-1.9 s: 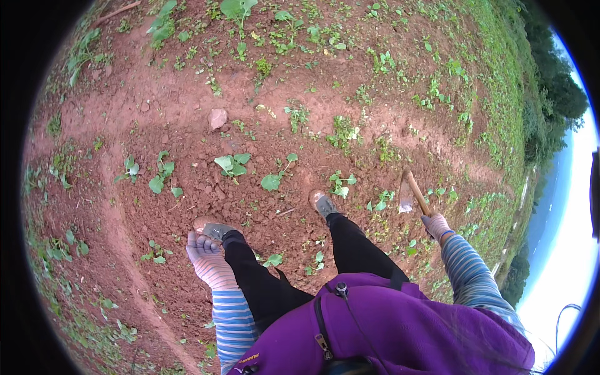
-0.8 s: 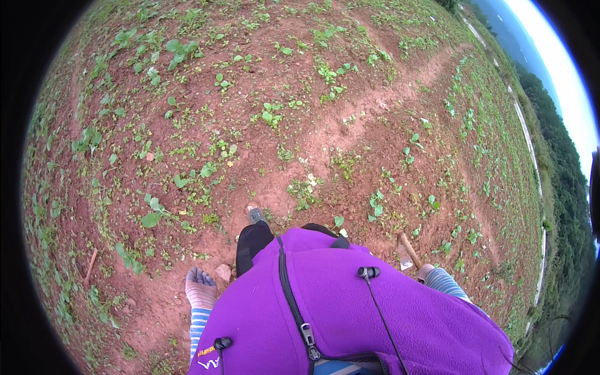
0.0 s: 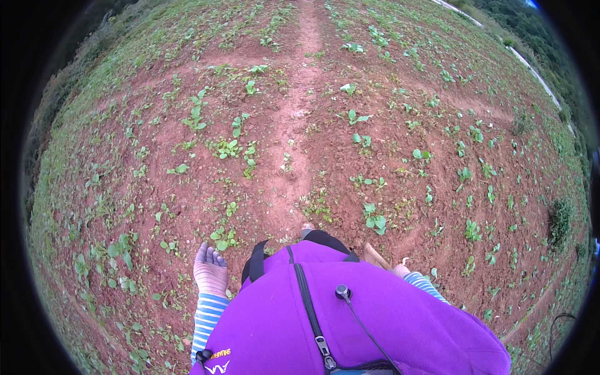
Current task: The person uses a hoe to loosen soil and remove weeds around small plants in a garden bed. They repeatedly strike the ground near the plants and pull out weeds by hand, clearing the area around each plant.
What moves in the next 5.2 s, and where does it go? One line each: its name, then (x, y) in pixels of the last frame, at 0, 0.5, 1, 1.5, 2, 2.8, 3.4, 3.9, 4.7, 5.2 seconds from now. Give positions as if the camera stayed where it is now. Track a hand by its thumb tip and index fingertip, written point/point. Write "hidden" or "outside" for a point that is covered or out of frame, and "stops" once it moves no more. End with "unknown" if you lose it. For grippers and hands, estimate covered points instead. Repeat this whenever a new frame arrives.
short hoe with wooden handle: (374, 255) (346, 205) (304, 160) (315, 168) (309, 174) (305, 179) (315, 185) (316, 204) (304, 197) (318, 223)
left hand: (199, 247)/(203, 243) (259, 153)/(261, 156) (291, 198)/(296, 199) (283, 201)/(285, 205) (280, 189)/(282, 193) (275, 201)/(274, 205) (276, 205)/(276, 208) stops
right hand: (385, 275)/(391, 275) (353, 234)/(358, 241) (310, 178)/(316, 183) (323, 186)/(329, 192) (317, 191)/(323, 196) (314, 194)/(318, 201) (323, 206)/(329, 212) (327, 226)/(334, 231) (311, 216)/(317, 221) (329, 244)/(336, 248)

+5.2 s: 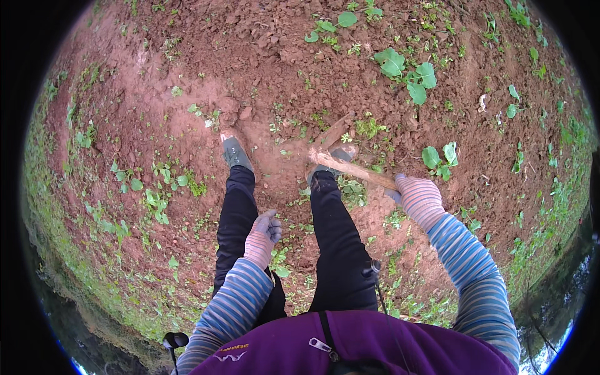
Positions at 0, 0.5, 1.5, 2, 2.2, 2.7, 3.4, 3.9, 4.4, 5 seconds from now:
short hoe with wooden handle: (342, 166) (327, 154) (321, 169) (357, 183) (384, 179) (400, 183) (421, 183) (347, 211) (261, 57) hidden
left hand: (270, 212)/(273, 213) (268, 211)/(271, 212) (265, 212)/(269, 213) (263, 213)/(265, 218) (262, 213)/(263, 218) (261, 213)/(263, 216) (263, 214)/(265, 214) (165, 219)/(170, 215) (109, 281)/(114, 274) (64, 221)/(67, 210)
right hand: (390, 193)/(402, 185) (369, 174)/(382, 167) (361, 195)/(375, 189) (400, 200)/(410, 194) (416, 212)/(428, 209) (432, 205)/(442, 200) (451, 220)/(463, 216) (398, 262)/(415, 254) (400, 247)/(405, 250) unknown

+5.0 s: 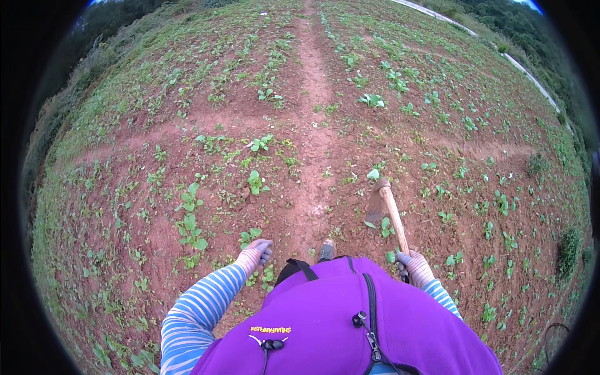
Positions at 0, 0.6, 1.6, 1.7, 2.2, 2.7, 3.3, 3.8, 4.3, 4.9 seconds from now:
short hoe with wooden handle: (392, 210) (316, 102) (336, 42) (334, 41) (332, 35) (297, 47) (292, 78) (307, 60) (342, 67) (336, 61)
left hand: (267, 243)/(272, 242) (249, 198)/(252, 203) (267, 173)/(267, 174) (260, 149)/(260, 150) (270, 67)/(271, 69) (284, 66)/(286, 68) (297, 78)/(299, 79) (299, 64)/(301, 66) (288, 40)/(290, 42) (280, 43)/(281, 45)
right hand: (398, 254)/(401, 258) (332, 120)/(333, 126) (345, 48)/(344, 52) (342, 46)/(341, 50) (339, 38)/(339, 41) (308, 48)/(311, 49) (302, 73)/(306, 74) (317, 60)/(319, 60) (343, 70)/(346, 74) (337, 63)/(340, 65)

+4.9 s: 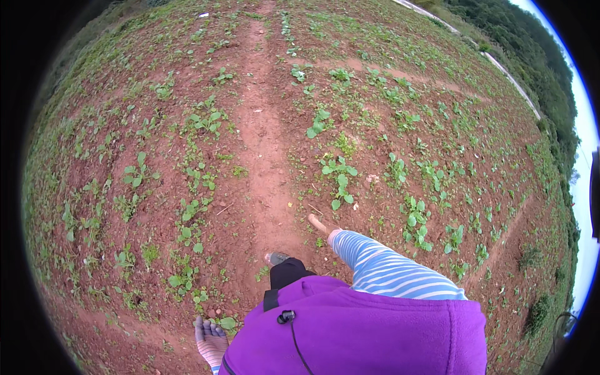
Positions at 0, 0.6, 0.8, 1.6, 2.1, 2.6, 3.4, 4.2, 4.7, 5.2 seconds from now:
short hoe with wooden handle: (319, 225) (234, 267) (242, 273) (259, 284) (242, 283) (243, 289) (242, 295) (227, 301) (220, 307) (243, 310)
left hand: (195, 325)/(198, 318) (242, 346)/(242, 340) (250, 320)/(249, 314) (269, 312)/(268, 309) (263, 309)/(263, 305) (262, 305)/(261, 301) (262, 306)/(264, 304) (237, 338)/(237, 337) (221, 351)/(218, 349) (229, 360)/(225, 362)
right hand: (324, 237)/(329, 236) (259, 263)/(259, 257) (259, 261)/(258, 255) (264, 273)/(261, 267) (248, 275)/(243, 268) (247, 279)/(244, 271) (248, 288)/(246, 279) (244, 298)/(250, 294) (236, 296)/(244, 292) (250, 293)/(249, 285)

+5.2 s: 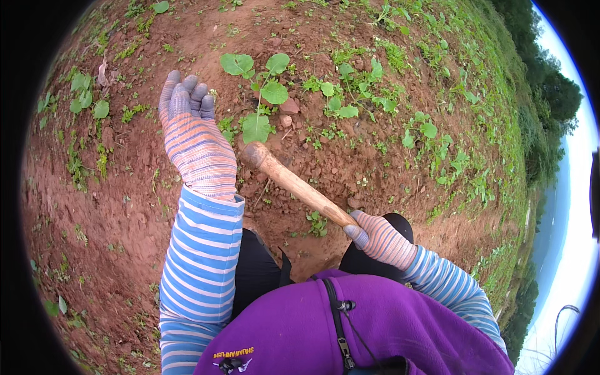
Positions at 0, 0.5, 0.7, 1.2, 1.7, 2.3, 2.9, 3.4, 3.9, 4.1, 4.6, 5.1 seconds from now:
short hoe with wooden handle: (294, 185) (265, 186) (267, 169) (237, 122) (246, 141) (216, 180) (255, 185) (275, 140) (265, 116) (270, 109) (287, 124) (272, 142)
left hand: (180, 89)/(177, 77) (151, 107)/(147, 81) (138, 120)/(139, 95) (401, 187)/(414, 153) (391, 171)/(398, 133) (406, 181)/(413, 147) (377, 178)/(388, 142) (372, 166)/(381, 134) (363, 147)/(375, 119) (343, 137)/(378, 118) (362, 147)/(376, 121) (360, 143)/(375, 119)
right hand: (349, 225)/(357, 224) (314, 223)/(326, 216) (325, 207)/(335, 204) (295, 161)/(297, 177) (300, 173)/(303, 183) (274, 200)/(285, 201) (308, 187)/(311, 193) (320, 164)/(319, 174) (296, 158)/(297, 171) (306, 152)/(305, 167) (321, 169)/(319, 182) (315, 172)/(314, 187)

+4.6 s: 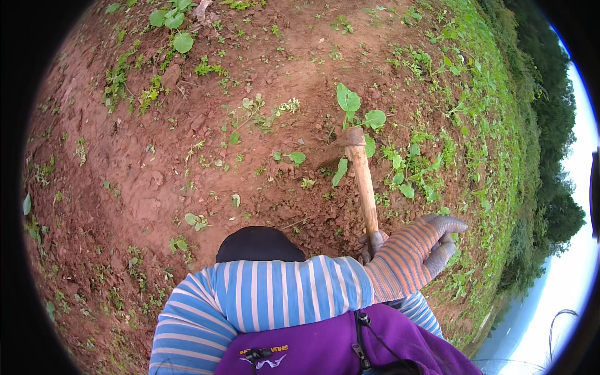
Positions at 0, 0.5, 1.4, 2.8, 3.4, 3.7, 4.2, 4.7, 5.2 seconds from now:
short hoe with wooden handle: (363, 179) (342, 187) (350, 158) (386, 131) (361, 149) (382, 172) (415, 200) (421, 188) (416, 184)
left hand: (442, 245)/(453, 228) (438, 239)/(450, 224) (441, 243)/(464, 233) (339, 137)/(323, 131) (326, 141)/(327, 126) (324, 133)/(328, 121) (334, 131)/(333, 122) (337, 130)/(333, 120) (334, 128)/(328, 117)
right hand: (375, 233)/(364, 240) (369, 233)/(358, 242) (364, 211)/(357, 219) (380, 175)/(379, 180) (362, 195)/(364, 198) (378, 224)/(369, 233) (396, 232)/(373, 236) (411, 211)/(387, 216) (403, 211)/(378, 217)

